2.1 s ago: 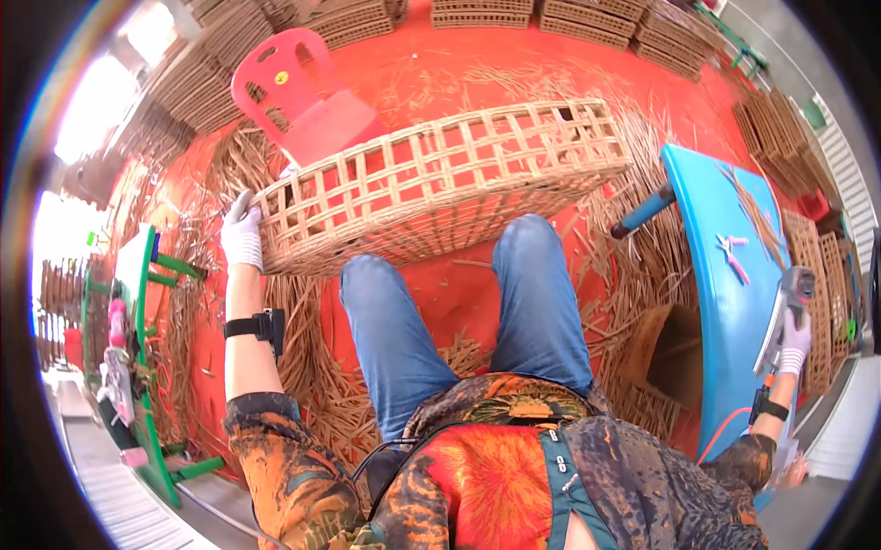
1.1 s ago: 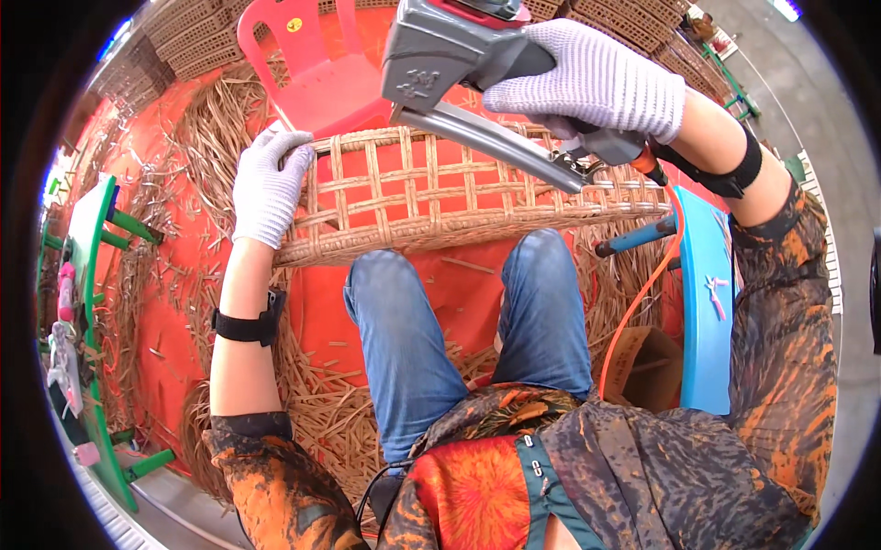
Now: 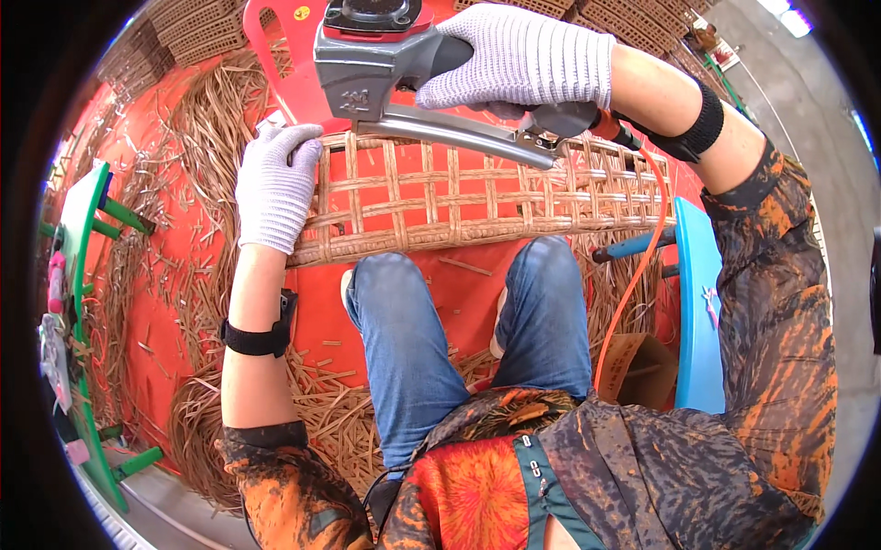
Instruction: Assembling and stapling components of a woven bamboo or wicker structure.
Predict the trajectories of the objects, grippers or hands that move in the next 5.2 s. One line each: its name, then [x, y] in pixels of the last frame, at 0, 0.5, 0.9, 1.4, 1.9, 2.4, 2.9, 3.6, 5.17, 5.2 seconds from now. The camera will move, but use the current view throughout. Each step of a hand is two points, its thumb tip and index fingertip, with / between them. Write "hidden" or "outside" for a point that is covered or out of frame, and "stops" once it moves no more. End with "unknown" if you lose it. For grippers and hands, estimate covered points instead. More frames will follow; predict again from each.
woven wicker basket: [454, 192] [450, 190] [447, 190] [448, 190] [449, 189] [470, 193] [498, 193] [500, 193] [489, 199] [489, 199]
grey pneumatic staple gun: [429, 80] [437, 80] [437, 83] [432, 86] [430, 82] [670, 121] [680, 145] [660, 141] [611, 124] [610, 123]
left hand: [306, 144]/[310, 130] [310, 142]/[312, 128] [312, 140]/[313, 128] [313, 141]/[313, 130] [315, 141]/[315, 133] [352, 144]/[350, 127] [430, 132]/[419, 116] [450, 142]/[439, 121] [459, 142]/[450, 127] [459, 142]/[450, 127]
right hand: [425, 97]/[438, 98] [422, 104]/[423, 89] [426, 109]/[429, 91] [426, 112]/[428, 91] [425, 105]/[461, 101] [673, 89]/[675, 107] [678, 165]/[673, 148] [664, 163]/[654, 147] [621, 150]/[612, 134] [619, 150]/[609, 134]

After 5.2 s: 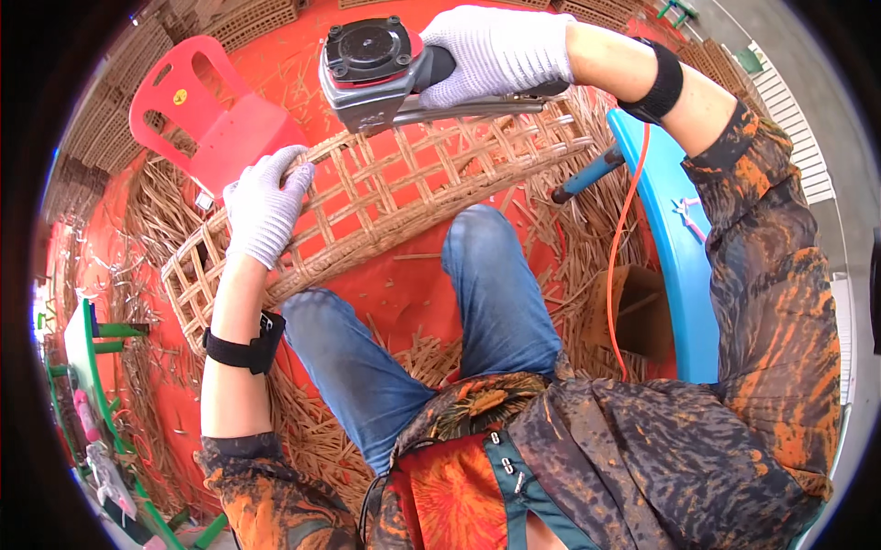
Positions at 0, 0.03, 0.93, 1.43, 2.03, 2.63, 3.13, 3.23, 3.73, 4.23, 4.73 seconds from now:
woven wicker basket: [365, 203] [365, 204] [383, 185] [402, 176] [399, 175] [400, 168] [395, 169] [393, 170] [392, 169] [403, 170] [421, 161]
grey pneumatic staple gun: [410, 76] [408, 76] [608, 100] [631, 96] [582, 71] [591, 62] [592, 57] [588, 56] [579, 50] [623, 74] [625, 123]
left hand: [307, 168]/[300, 155] [307, 168]/[300, 156] [337, 155]/[335, 129] [331, 151]/[336, 128] [351, 177]/[335, 121] [347, 169]/[329, 117] [337, 171]/[323, 118] [336, 172]/[323, 119] [335, 170]/[321, 118] [474, 105]/[459, 86] [481, 74]/[448, 78]
right hand: [429, 99]/[426, 83] [427, 100]/[422, 86] [605, 110]/[618, 119] [623, 108]/[624, 109] [588, 96]/[583, 74] [591, 84]/[592, 64] [596, 82]/[588, 66] [594, 80]/[585, 65] [583, 75]/[579, 64] [616, 78]/[617, 86] [616, 134]/[616, 130]

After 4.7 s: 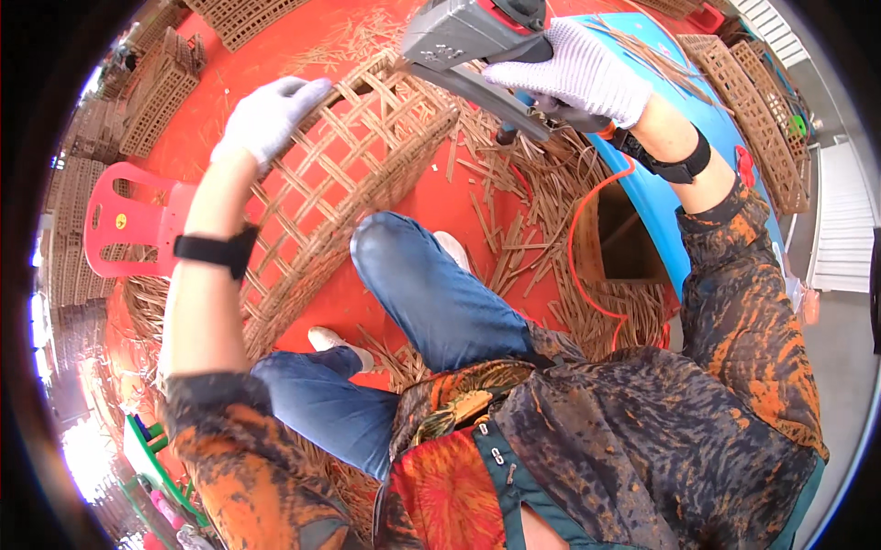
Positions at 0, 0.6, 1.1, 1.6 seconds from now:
woven wicker basket: [310, 203] [304, 216] [292, 211] [283, 213]
grey pneumatic staple gun: [493, 58] [503, 98] [477, 68] [452, 60]
left hand: [319, 89]/[301, 105] [264, 291]/[232, 260] [244, 278]/[223, 247] [236, 277]/[215, 248]
right hand: [480, 80]/[491, 69] [519, 140]/[507, 108] [487, 96]/[488, 68] [467, 88]/[469, 62]

